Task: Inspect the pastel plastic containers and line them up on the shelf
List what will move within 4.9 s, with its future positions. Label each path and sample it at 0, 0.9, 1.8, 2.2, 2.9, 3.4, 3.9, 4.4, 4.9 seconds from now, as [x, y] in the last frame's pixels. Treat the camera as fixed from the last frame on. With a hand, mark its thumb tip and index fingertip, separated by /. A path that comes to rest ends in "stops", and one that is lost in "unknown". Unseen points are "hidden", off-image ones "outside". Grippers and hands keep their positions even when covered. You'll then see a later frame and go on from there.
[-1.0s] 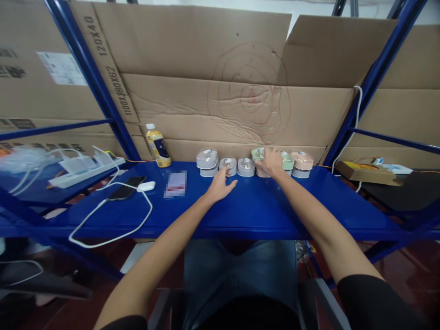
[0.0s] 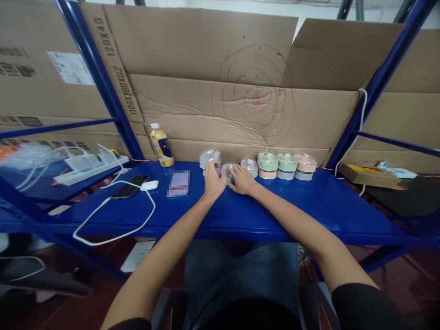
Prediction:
lavender plastic container with clear lid: [228, 173] [249, 191] [250, 190] [250, 190] [244, 190] [231, 191] [230, 189] [232, 171] [232, 168]
left hand: [222, 170]/[221, 164] [247, 204]/[250, 190] [248, 201]/[248, 182] [250, 205]/[244, 172] [241, 205]/[236, 178] [228, 206]/[226, 186] [227, 203]/[227, 186] [230, 178]/[232, 167] [220, 162]/[202, 148]
right hand: [229, 186]/[229, 171] [262, 174]/[264, 166] [256, 190]/[253, 171] [246, 200]/[242, 177] [243, 202]/[242, 177] [236, 196]/[231, 180] [238, 192]/[234, 176] [249, 182]/[247, 177] [248, 183]/[247, 179]

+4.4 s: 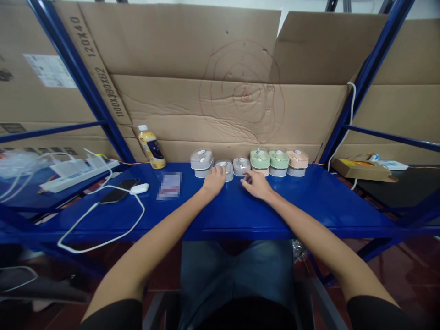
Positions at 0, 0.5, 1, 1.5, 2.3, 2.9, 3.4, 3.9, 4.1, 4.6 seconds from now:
lavender plastic container with clear lid: [201, 159] [204, 159] [229, 162] [243, 190] [230, 168] [242, 190] [229, 164] [242, 158] stops
left hand: [223, 178]/[225, 167] [212, 162]/[193, 148] [227, 174]/[219, 153] [242, 205]/[240, 174] [227, 178]/[227, 172] [243, 204]/[237, 173] [232, 175]/[220, 159] [249, 156]/[235, 151] [241, 152]/[233, 153] [213, 169]/[204, 162]
right hand: [241, 181]/[240, 176] [241, 182]/[240, 178] [243, 176]/[247, 161] [240, 199]/[237, 173] [256, 167]/[260, 157] [240, 202]/[232, 181] [266, 156]/[257, 158] [283, 149]/[272, 156] [282, 149]/[272, 157] [278, 151]/[269, 160]

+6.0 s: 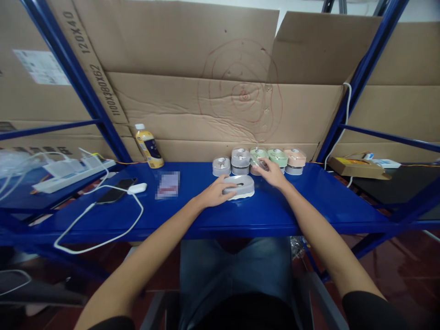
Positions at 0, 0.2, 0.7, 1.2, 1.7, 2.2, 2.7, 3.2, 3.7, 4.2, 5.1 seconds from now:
green plastic container with clear lid: [258, 157] [258, 157] [258, 157] [258, 157] [258, 157] [258, 157] [246, 158] [236, 158] stops
lavender plastic container with clear lid: [241, 158] [241, 158] [241, 158] [241, 158] [241, 158] [241, 158] [227, 157] [217, 157] stops
lavender plastic container with clear lid: [239, 187] [225, 164] [239, 187] [242, 187] [216, 157] [221, 157] [208, 158] [199, 158] stops
lavender plastic container with clear lid: [221, 166] [221, 166] [221, 166] [221, 166] [221, 166] [221, 166] [210, 170] [200, 171] stops
lavender plastic container with clear lid: [241, 171] [241, 171] [241, 171] [241, 171] [241, 171] [241, 171] [228, 170] [217, 171] stops
peach plastic container with clear lid: [256, 171] [256, 171] [256, 171] [256, 171] [256, 171] [256, 171] [246, 171] [236, 171] stops
green plastic container with clear lid: [278, 158] [278, 158] [278, 158] [278, 158] [278, 158] [278, 158] [265, 157] [255, 158] stops
lavender plastic container with clear lid: [282, 171] [282, 171] [282, 171] [282, 171] [282, 171] [282, 171] [265, 171] [254, 171] stops
peach plastic container with clear lid: [296, 158] [296, 158] [296, 158] [296, 158] [296, 158] [289, 158] [282, 157] [272, 157] [266, 145] [241, 187] [230, 166]
lavender plastic container with clear lid: [294, 171] [294, 171] [294, 171] [294, 171] [294, 171] [289, 170] [282, 170] [271, 166] stops
left hand: [236, 193]/[239, 186] [222, 172]/[225, 169] [238, 195]/[235, 174] [241, 201]/[235, 170] [221, 165]/[204, 154] [228, 156]/[212, 153] [201, 154]/[200, 154] [189, 156]/[187, 155] [228, 168]/[220, 152] [240, 201]/[238, 174] [226, 172]/[227, 169]
right hand: [252, 166]/[256, 161] [254, 164]/[258, 159] [245, 187]/[244, 169] [239, 196]/[234, 177] [274, 151]/[268, 152] unknown

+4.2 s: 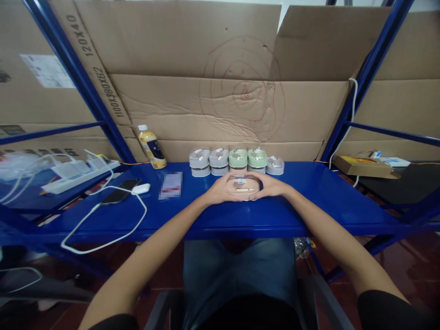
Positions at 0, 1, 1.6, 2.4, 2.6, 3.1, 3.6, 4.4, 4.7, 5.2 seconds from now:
peach plastic container with clear lid: [243, 187] [232, 166] [247, 188] [250, 189] [277, 191] [298, 166] [292, 165] stops
lavender plastic container with clear lid: [275, 165] [275, 165] [275, 165] [275, 165] [275, 165] [275, 165] [273, 166] [249, 193] [248, 192] [221, 179]
left hand: [242, 201]/[240, 174] [227, 171]/[229, 169] [247, 197]/[246, 182] [249, 205]/[242, 174] [249, 201]/[244, 179] [249, 201]/[246, 190] [248, 200]/[246, 191] [247, 209]/[243, 172] [247, 205]/[249, 193] [224, 187]/[220, 182]
right hand: [249, 200]/[241, 175] [263, 167]/[264, 159] [251, 188]/[248, 170] [247, 199]/[243, 179] [275, 197]/[273, 179] [296, 162]/[306, 162] [269, 178]/[272, 162] [250, 190]/[250, 166] [259, 182]/[261, 165] [264, 177]/[264, 167]

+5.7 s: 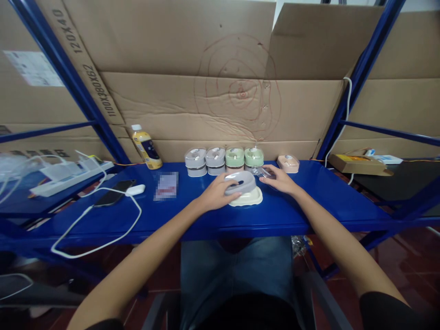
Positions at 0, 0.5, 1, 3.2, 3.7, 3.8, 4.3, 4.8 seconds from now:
green plastic container with clear lid: [254, 156] [254, 156] [254, 156] [240, 188] [239, 190] [237, 189] [244, 193] [241, 189]
lavender plastic container with clear lid: [239, 183] [249, 191] [248, 193] [271, 164] stops
left hand: [241, 195]/[239, 185] [249, 209]/[244, 176] [250, 210]/[242, 173] unknown
right hand: [259, 179]/[260, 168] [255, 199]/[245, 175] [248, 206]/[235, 183] [248, 199]/[242, 176] [243, 201]/[239, 174] [237, 200]/[237, 173] [259, 184]/[260, 168] [259, 192]/[258, 171]

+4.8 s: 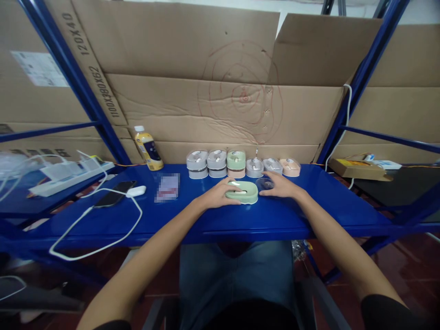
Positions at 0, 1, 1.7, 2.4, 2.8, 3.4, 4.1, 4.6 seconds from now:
green plastic container with clear lid: [242, 192] [232, 178] [244, 189] [244, 192] [309, 185] [305, 166] stops
lavender plastic container with clear lid: [254, 168] [254, 168] [254, 168] [254, 168] [254, 168] [254, 168] [257, 177] [243, 191]
left hand: [241, 205]/[243, 193] [229, 186]/[229, 181] [244, 204]/[237, 168] [243, 207]/[240, 178] [243, 203]/[241, 185] [243, 202]/[242, 188] [243, 202]/[242, 187] [242, 208]/[237, 173]
right hand: [260, 195]/[259, 174] [263, 193]/[263, 174] [241, 198]/[232, 177] [247, 204]/[242, 180] [310, 192]/[315, 177] [308, 166]/[313, 162] [253, 189]/[254, 174] [244, 201]/[239, 177]

